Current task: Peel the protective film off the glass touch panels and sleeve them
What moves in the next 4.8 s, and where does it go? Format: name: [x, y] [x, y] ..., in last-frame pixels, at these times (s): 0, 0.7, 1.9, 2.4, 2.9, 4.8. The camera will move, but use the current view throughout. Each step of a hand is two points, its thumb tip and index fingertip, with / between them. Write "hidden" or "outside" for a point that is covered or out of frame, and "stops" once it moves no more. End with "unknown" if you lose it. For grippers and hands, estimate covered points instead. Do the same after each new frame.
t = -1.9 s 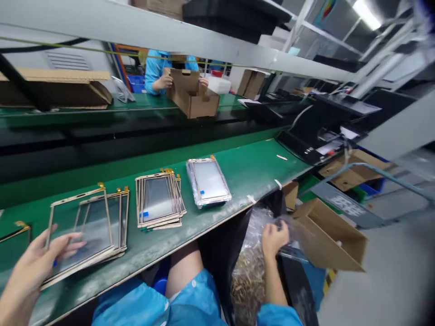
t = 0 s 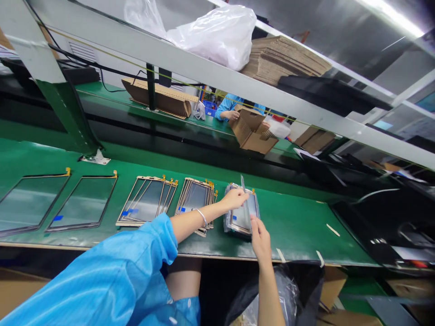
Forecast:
glass touch panel: [245, 208] [254, 210] [235, 205] [213, 207] [202, 218] [197, 253]
clear plastic sleeve: [245, 208] [254, 210] [235, 205] [213, 207] [271, 190] hidden
left hand: [249, 195]/[246, 201] [259, 197]/[256, 205] [230, 191]/[239, 197] [195, 186]/[214, 193] [196, 218]/[198, 210] [199, 240]/[200, 224]
right hand: [254, 220]/[249, 217] [259, 202]/[263, 214] [236, 196]/[238, 204] [206, 233]/[201, 230] [289, 202]/[291, 210] unknown

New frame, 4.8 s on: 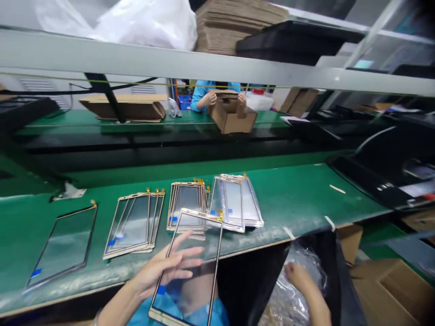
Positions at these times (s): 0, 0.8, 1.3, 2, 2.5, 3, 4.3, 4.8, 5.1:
glass touch panel: [189, 269] [138, 306] [124, 325] [127, 302] [127, 308] [154, 241] [159, 264] [5, 263] outside
left hand: [186, 256]/[191, 233] [137, 300]/[161, 274] [129, 315]/[158, 288] [133, 286]/[153, 268] [135, 289]/[156, 270] [146, 239]/[161, 219] [136, 241]/[166, 233] [15, 262]/[8, 246] outside

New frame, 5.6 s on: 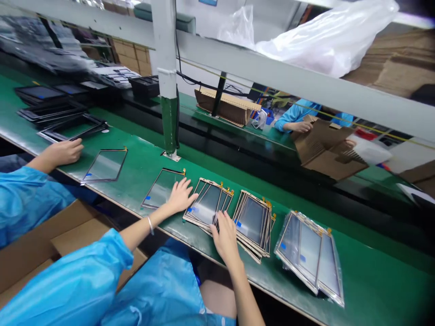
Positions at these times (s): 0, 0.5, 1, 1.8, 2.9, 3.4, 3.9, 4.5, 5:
glass touch panel: [204, 203] [207, 204] [218, 243] [224, 275] [219, 268] [223, 250] [237, 272] [232, 266] [249, 270]
left hand: [197, 195]/[195, 190] [206, 202]/[208, 195] [212, 234]/[220, 225] [218, 263]/[231, 260] [215, 260]/[228, 256] [219, 242]/[229, 236] [232, 268]/[244, 263] [230, 257]/[240, 251] [238, 271]/[254, 261]
right hand: [213, 226]/[214, 217] [233, 218]/[227, 212] [259, 226]/[252, 238] [265, 244]/[259, 247] [264, 244]/[262, 249] [279, 270]/[275, 274] [286, 257]/[278, 251] [289, 274]/[281, 275] [297, 261]/[289, 256]

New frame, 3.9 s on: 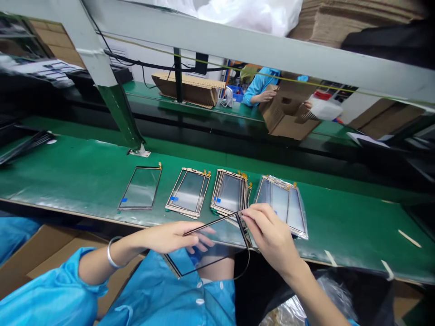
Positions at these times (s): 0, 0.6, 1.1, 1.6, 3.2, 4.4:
glass touch panel: [206, 244] [200, 241] [216, 238] [214, 240] [210, 243] [217, 210]
left hand: [201, 242]/[216, 234] [198, 233]/[212, 225] [208, 243]/[223, 230] [201, 247]/[222, 233] [194, 251]/[216, 238] [211, 209]/[216, 198]
right hand: [246, 217]/[240, 215] [248, 231]/[243, 234] [254, 218]/[247, 215] [252, 222]/[245, 224] [246, 226]/[241, 227] unknown

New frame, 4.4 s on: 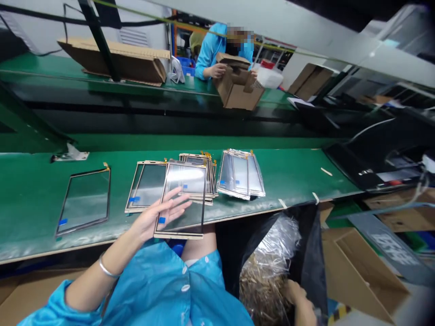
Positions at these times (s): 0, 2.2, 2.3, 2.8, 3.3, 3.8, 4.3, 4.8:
glass touch panel: [182, 199] outside outside outside outside hidden hidden hidden
glass touch panel: [146, 187] [146, 187] [146, 187] [147, 192] [152, 230] [148, 254] [142, 253] [146, 241]
left hand: [174, 201]/[180, 188] [11, 202]/[3, 190] [74, 191]/[73, 182] [144, 182]/[144, 174] [143, 223]/[154, 207] [142, 248]/[163, 225] [138, 238]/[159, 219] [140, 230]/[158, 212]

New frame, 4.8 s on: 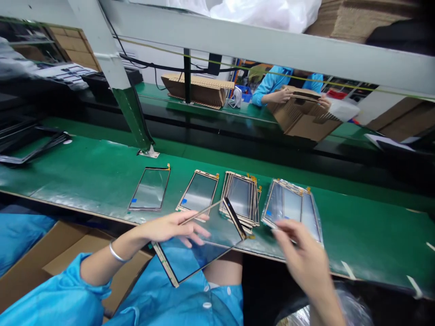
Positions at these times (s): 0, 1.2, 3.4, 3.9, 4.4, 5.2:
glass touch panel: [198, 241] [219, 202] [220, 210] [131, 184] [78, 187] [88, 186]
glass touch panel in clear sleeve: [283, 206] [283, 206] [283, 206] [283, 206] [283, 206] [275, 226]
left hand: [196, 229]/[208, 218] [210, 203]/[214, 190] [215, 223]/[215, 201] [130, 186]/[123, 178] [109, 169]/[99, 159] [264, 223]/[272, 224]
right hand: [281, 234]/[280, 230] [296, 287]/[289, 285] [247, 257]/[244, 263] unknown

